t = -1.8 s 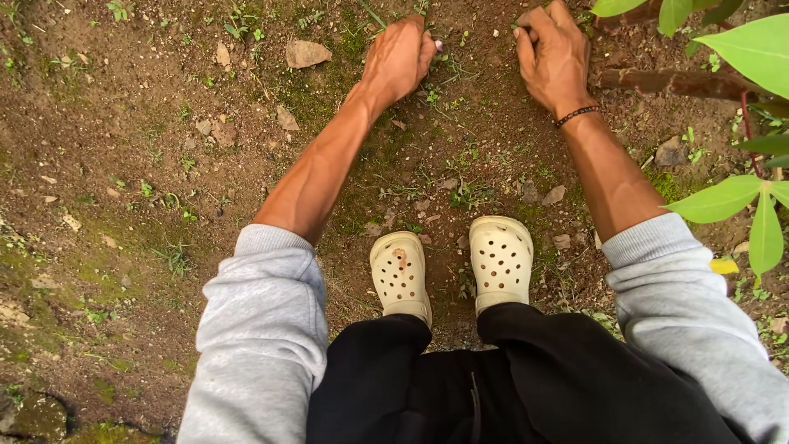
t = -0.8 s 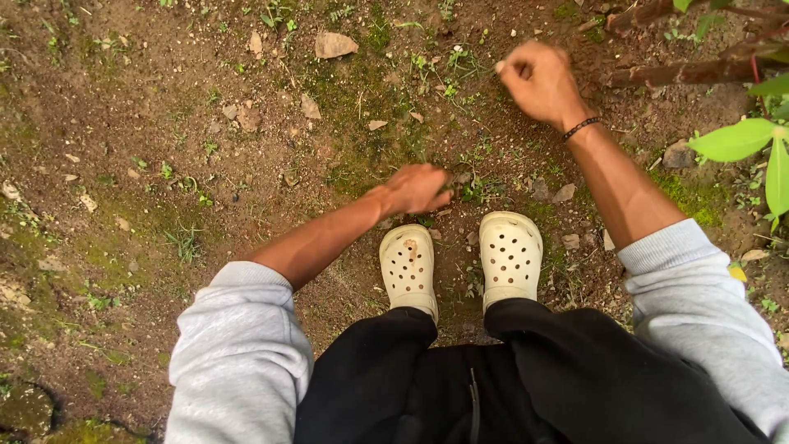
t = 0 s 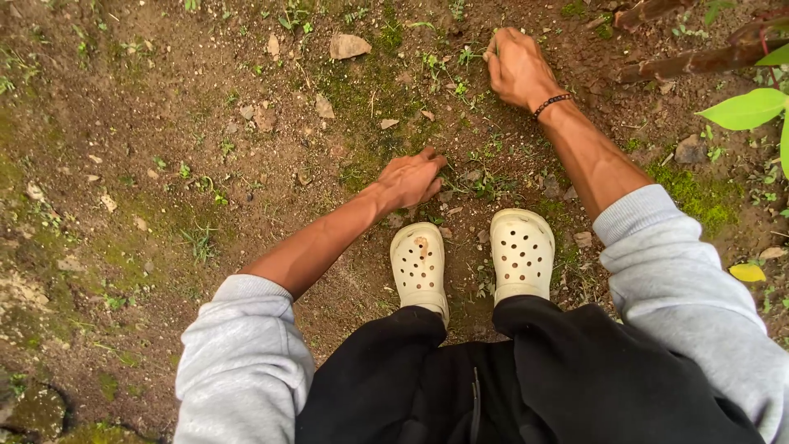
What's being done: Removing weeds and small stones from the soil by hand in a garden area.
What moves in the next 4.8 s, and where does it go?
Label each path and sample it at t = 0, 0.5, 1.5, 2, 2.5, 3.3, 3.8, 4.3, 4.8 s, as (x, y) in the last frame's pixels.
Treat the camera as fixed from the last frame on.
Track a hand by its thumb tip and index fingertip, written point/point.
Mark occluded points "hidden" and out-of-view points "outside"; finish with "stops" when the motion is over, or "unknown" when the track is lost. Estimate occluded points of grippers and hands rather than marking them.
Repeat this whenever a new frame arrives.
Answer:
bright green weed sprout: (460, 88) (460, 88) (460, 88) (460, 88) (460, 88) (450, 79) (437, 187) hidden hidden
left hand: (430, 179)/(438, 165) (454, 91)/(465, 67) (455, 120)/(447, 115) (431, 51)/(423, 44) (424, 123)/(421, 132) (432, 80)/(434, 71) (427, 171)/(419, 170) (461, 98)/(451, 81) (434, 139)/(444, 137)
right hand: (498, 58)/(494, 59) (500, 141)/(489, 131) (503, 28)/(495, 30) (468, 161)/(460, 166) (465, 103)/(470, 79) (461, 161)/(464, 157) (471, 103)/(473, 101) (482, 170)/(471, 162) (482, 81)/(490, 59)

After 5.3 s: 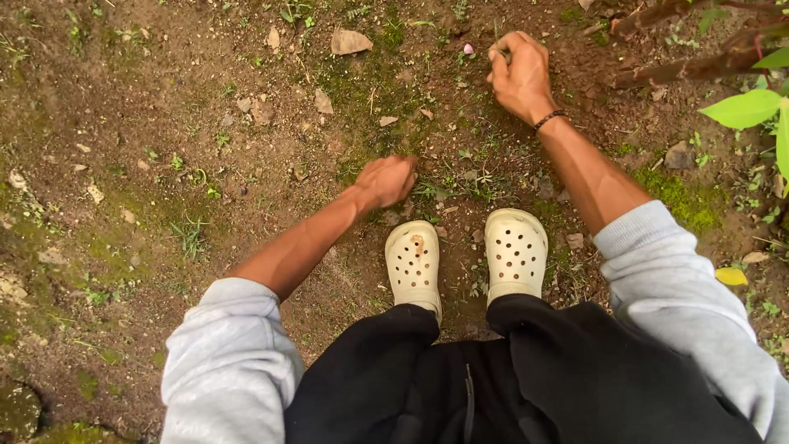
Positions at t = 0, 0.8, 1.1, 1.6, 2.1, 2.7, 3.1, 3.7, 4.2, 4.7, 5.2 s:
small pink flower: (469, 49) (473, 59) (475, 62) (504, 106) (520, 127) (522, 146) (529, 142) (511, 133) (506, 122) hidden hidden
left hand: (406, 166)/(407, 180) (447, 62)/(460, 48) (462, 68)/(470, 70) (496, 107)/(503, 106) (513, 119)/(519, 125) (513, 139)/(515, 140) (519, 144)/(523, 139) (499, 138)/(504, 131) (498, 123)/(499, 118) (534, 67)/(550, 59) (564, 86)/(571, 87)
right hand: (499, 54)/(492, 60) (489, 172)/(488, 168) (491, 169)/(488, 167) (509, 131)/(510, 120) (523, 142)/(529, 137) (526, 157)/(525, 157) (539, 154)/(548, 134) (562, 108)/(587, 58) (589, 107)/(577, 80) (583, 109)/(582, 96) (559, 152)/(573, 126)

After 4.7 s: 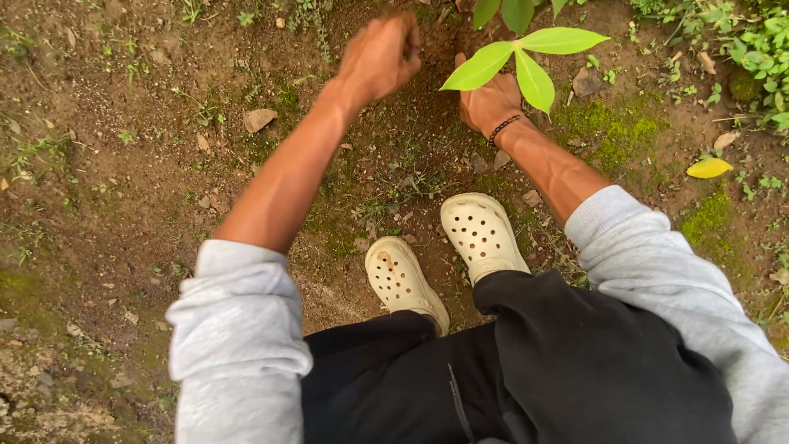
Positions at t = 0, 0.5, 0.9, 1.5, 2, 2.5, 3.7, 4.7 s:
left hand: (398, 63)/(409, 49) (451, 60)/(458, 58) (447, 71)/(455, 60) (450, 71)/(458, 73) (446, 86)/(446, 60) (447, 92)/(449, 52) (424, 53)/(430, 52) (395, 60)/(403, 55)
right hand: (488, 70)/(483, 57) (475, 123)/(478, 93) (474, 104)/(487, 67) (472, 97)/(480, 68) (472, 107)/(475, 60) (470, 103)/(475, 52) (473, 93)/(474, 33) (471, 100)/(471, 43)

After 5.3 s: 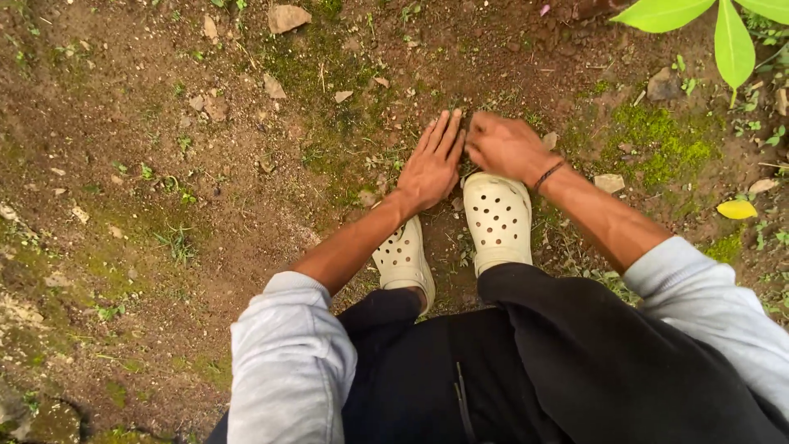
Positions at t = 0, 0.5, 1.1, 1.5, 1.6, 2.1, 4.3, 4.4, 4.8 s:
left hand: (454, 159)/(463, 123) (435, 134)/(430, 120) (436, 98)/(436, 103) (427, 146)/(412, 158) (429, 140)/(412, 153) (271, 130)/(272, 135) outside outside (270, 47)/(272, 8)
right hand: (474, 141)/(479, 136) (479, 118)/(485, 92) (479, 109)/(482, 103) (486, 122)/(474, 123) (481, 145)/(462, 139) (500, 115)/(506, 76) unknown

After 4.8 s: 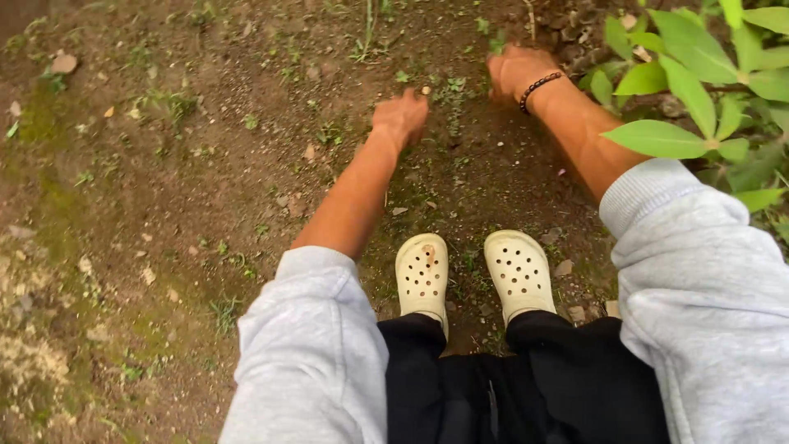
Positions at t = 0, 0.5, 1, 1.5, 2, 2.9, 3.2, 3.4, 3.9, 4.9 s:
broad-leaved weed with long root: (497, 43) (497, 43) (497, 43) (497, 43) (539, 22) (534, 39) (511, 95) (496, 134) stops
small-leaved gray-green weed: (451, 96) (451, 96) (451, 96) (451, 96) (451, 96) (451, 96) (451, 96) (451, 96) (458, 79) (469, 98)
left hand: (409, 128)/(415, 107) (420, 137)/(409, 130) (401, 167)/(393, 176) (398, 143)/(398, 158) (392, 145)/(394, 157) (391, 149)/(391, 161) (395, 148)/(392, 163) (396, 149)/(393, 162) (393, 154)/(391, 167) (399, 156)/(398, 167)
right hand: (494, 79)/(492, 63) (489, 89)/(517, 64) (501, 80)/(506, 78) (488, 80)/(478, 62) (523, 38)/(521, 46) (512, 69)/(507, 70) (493, 135)/(478, 141) (479, 117)/(476, 120) (468, 81)/(467, 74) (482, 81)/(487, 68)

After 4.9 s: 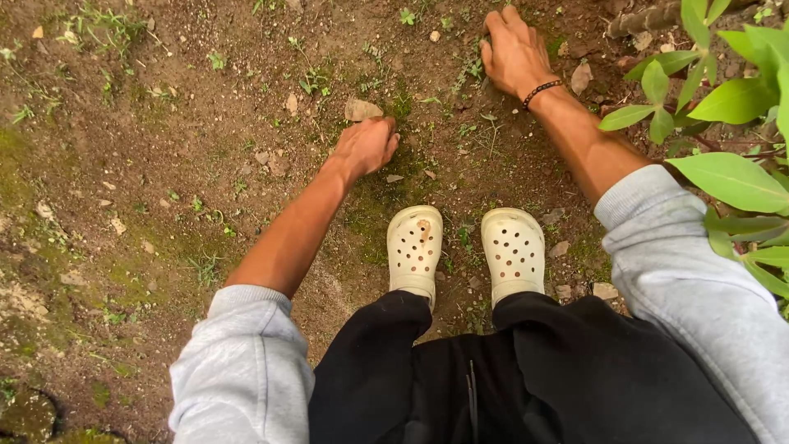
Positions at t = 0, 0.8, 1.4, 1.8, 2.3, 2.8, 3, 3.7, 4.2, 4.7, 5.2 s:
small-leaved gray-green weed: (472, 69) (457, 71) (484, 34) (486, 81) (472, 134) hidden hidden hidden hidden hidden hidden
left hand: (388, 135)/(387, 147) (376, 135)/(377, 144) (380, 127)/(381, 145) (430, 102)/(417, 94) (434, 106)/(428, 117) (427, 153)/(413, 160) (424, 118)/(410, 122) (420, 131)/(403, 145) (396, 134)/(385, 143) (385, 123)/(382, 139) (425, 121)/(406, 120)
right hand: (488, 46)/(496, 30) (476, 74)/(470, 48) (501, 39)/(494, 42) (502, 79)/(497, 77) (479, 63)/(506, 57) (496, 40)/(502, 51) (508, 58)/(514, 70) (484, 94)/(469, 71) (461, 171)/(477, 176) (453, 120)/(464, 113) (494, 120)/(492, 124)

